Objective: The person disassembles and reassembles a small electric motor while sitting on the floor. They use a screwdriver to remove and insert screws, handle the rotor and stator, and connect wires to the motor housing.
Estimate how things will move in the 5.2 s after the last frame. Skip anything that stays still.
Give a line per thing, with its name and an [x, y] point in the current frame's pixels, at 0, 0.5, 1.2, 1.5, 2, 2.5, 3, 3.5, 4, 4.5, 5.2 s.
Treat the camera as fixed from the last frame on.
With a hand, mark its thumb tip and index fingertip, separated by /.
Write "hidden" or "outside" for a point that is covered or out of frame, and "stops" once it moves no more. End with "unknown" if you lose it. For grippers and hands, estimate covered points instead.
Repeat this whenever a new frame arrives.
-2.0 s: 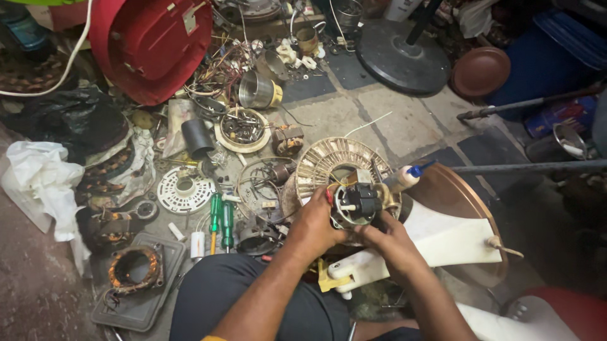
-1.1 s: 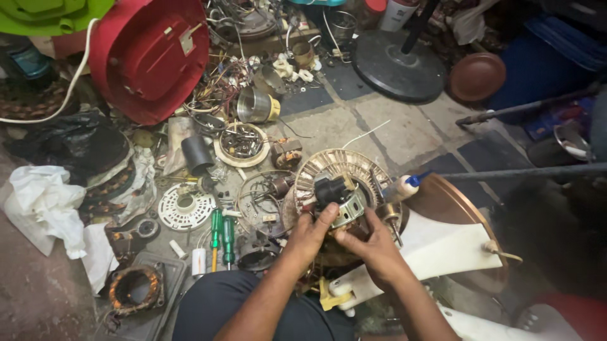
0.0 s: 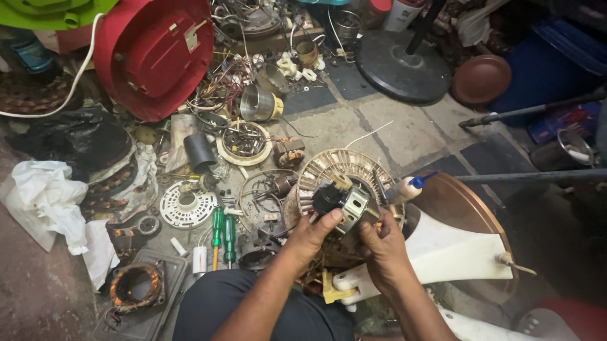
motor stator with rear housing and black gearbox: [345, 207] [347, 209] [345, 209] [343, 209] [352, 214] [353, 212] [354, 212] [349, 215] [343, 221] [344, 222] [340, 229]
left hand: [336, 214]/[344, 206] [341, 218]/[346, 210] [331, 205]/[340, 207] [335, 204]/[339, 204] [329, 212]/[325, 232] [347, 242]/[343, 226] [343, 245]/[344, 230] [334, 242]/[335, 232] [328, 214]/[321, 196] [330, 227]/[321, 201] [337, 232]/[323, 210]
right hand: [364, 223]/[364, 205] [368, 225]/[368, 202] [366, 212]/[359, 207] [366, 210]/[356, 199] [377, 204]/[366, 207] [378, 201]/[365, 207] [379, 204]/[366, 209] [376, 210]/[359, 212] [363, 218]/[356, 214] [364, 222]/[360, 208] [364, 225]/[360, 212]

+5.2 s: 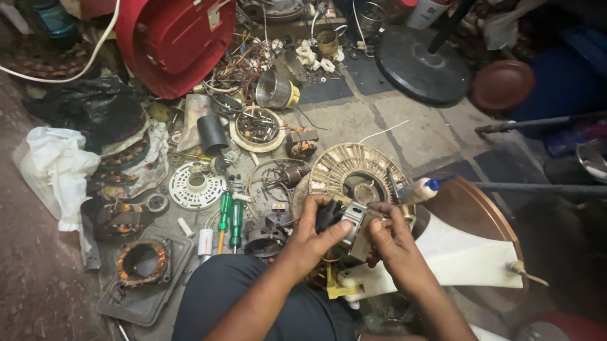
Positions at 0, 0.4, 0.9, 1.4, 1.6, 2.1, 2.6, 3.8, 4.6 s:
motor stator with rear housing and black gearbox: [349, 224] [349, 227] [342, 223] [327, 220] [316, 218] [315, 221] [320, 222] stops
rotor with long steel shaft: [407, 212] [407, 212] [407, 212] [407, 212] [407, 212] [413, 209] [407, 202] [342, 221] [332, 223]
left hand: [347, 227]/[333, 204] [350, 229]/[332, 206] [332, 211]/[321, 208] [289, 207]/[305, 202] [286, 206]/[311, 198] [287, 206]/[317, 199] [288, 207]/[311, 200] stops
right hand: [374, 222]/[371, 209] [381, 217]/[375, 201] [369, 198]/[366, 189] [362, 187]/[354, 181] [429, 200]/[427, 189] [396, 216]/[409, 203] [416, 211]/[412, 192] [340, 242]/[361, 199] [335, 241]/[359, 189]

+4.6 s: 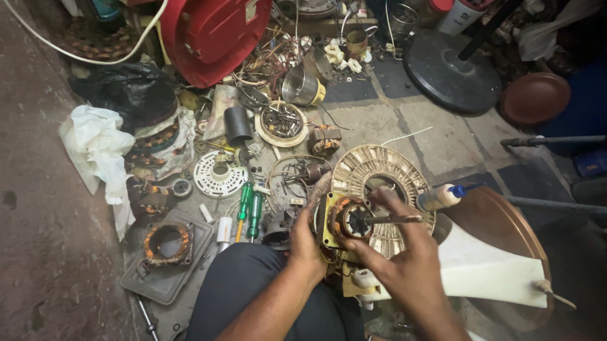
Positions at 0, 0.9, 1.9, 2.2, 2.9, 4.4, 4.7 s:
motor stator with rear housing and black gearbox: [339, 222] [336, 215] [329, 203] [330, 215] [333, 219] [344, 224] [340, 222]
rotor with long steel shaft: [358, 221] [344, 216] [332, 199] [332, 212] [337, 216] [352, 223] [348, 221]
grey metal motor end cover: hidden hidden outside outside [452, 273] [399, 233] [392, 234]
right hand: [358, 239]/[387, 190] [368, 205]/[376, 202] outside unknown

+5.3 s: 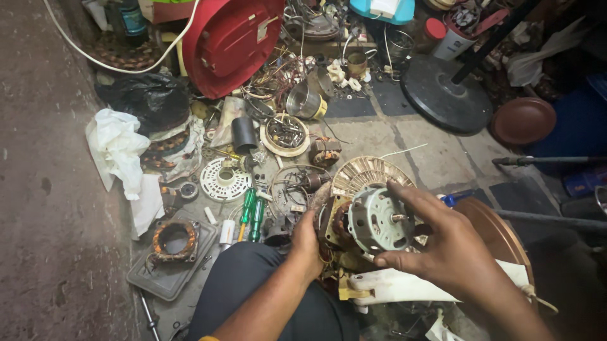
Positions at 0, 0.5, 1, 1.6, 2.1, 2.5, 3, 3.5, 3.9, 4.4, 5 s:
motor stator with rear housing and black gearbox: [340, 223] [334, 226] [333, 223] [332, 227] [329, 226] [348, 222] [368, 209] [363, 212] [364, 220] stops
rotor with long steel shaft: [398, 218] [394, 227] [391, 218] [390, 224] [388, 226] [409, 226] [413, 240] [396, 249] [389, 258] stops
grey metal motor end cover: [381, 224] [367, 230] [364, 222] [357, 227] [354, 229] [377, 224] [392, 225] [381, 225] [380, 236] stops
left hand: [313, 209]/[335, 206] [320, 210]/[340, 212] [319, 210]/[340, 211] [320, 211]/[344, 214] [316, 215]/[330, 214] [330, 209]/[331, 207] [382, 216]/[347, 181] [383, 249]/[355, 185] [380, 256]/[356, 193] stops
right hand: [381, 263]/[392, 182] [386, 262]/[363, 195] [357, 257]/[378, 193] [348, 259]/[373, 198] [352, 262]/[369, 202] [376, 256]/[390, 204] [381, 255]/[404, 217] [390, 264]/[398, 247] [402, 270]/[390, 277] [410, 267]/[395, 291] [407, 270]/[393, 285]

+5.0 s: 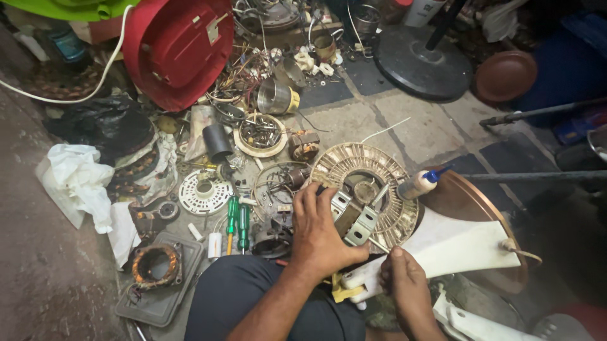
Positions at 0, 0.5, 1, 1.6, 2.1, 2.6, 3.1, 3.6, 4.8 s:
motor stator with rear housing and black gearbox: [343, 213] [337, 208] [328, 204] [333, 204] [336, 200] [342, 200] [338, 202] [338, 201] [339, 192]
rotor with long steel shaft: [379, 245] [378, 237] [375, 232] [373, 235] [377, 231] [379, 226] hidden hidden hidden
grey metal motor end cover: [361, 227] [359, 221] [350, 215] [353, 216] [357, 213] [361, 212] [358, 212] [357, 211] [356, 185]
left hand: [365, 244]/[330, 186] [363, 239]/[326, 183] [358, 233]/[316, 182] [358, 234]/[322, 179] [361, 232]/[323, 176] [366, 227]/[327, 176] [365, 227]/[322, 178] [364, 236]/[322, 179] [353, 211]/[328, 158]
right hand: [399, 252]/[387, 269] [396, 250]/[393, 248] [410, 237]/[391, 263] [397, 241]/[393, 264] [400, 238]/[398, 263] [396, 229]/[397, 217] [370, 222]/[368, 203] [360, 221]/[368, 196] [350, 186]/[355, 168]

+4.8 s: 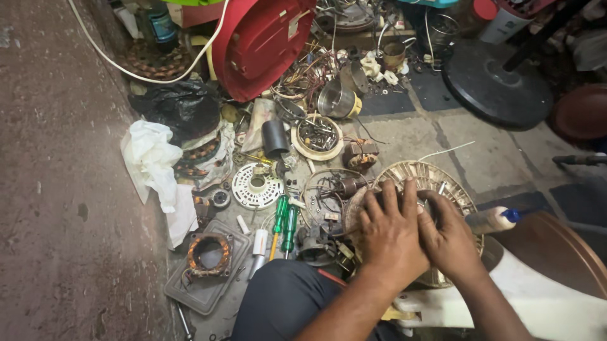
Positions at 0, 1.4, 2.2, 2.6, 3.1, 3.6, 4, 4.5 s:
motor stator with rear housing and black gearbox: [406, 216] [397, 213] [399, 211] [397, 212] [392, 211] [391, 210] [389, 211] [394, 213]
left hand: [422, 240]/[403, 178] [290, 223]/[269, 205] [305, 198]/[306, 200] [306, 206]/[304, 204] [273, 176]/[265, 176] [287, 194]/[284, 188] [282, 213]/[280, 209] [309, 202]/[310, 200]
right hand: [418, 211]/[425, 191] [421, 215]/[427, 197] [419, 214]/[424, 197] [418, 213]/[427, 197] [413, 212]/[420, 194] [411, 211]/[418, 192] [409, 211]/[420, 192] [437, 220]/[449, 194]

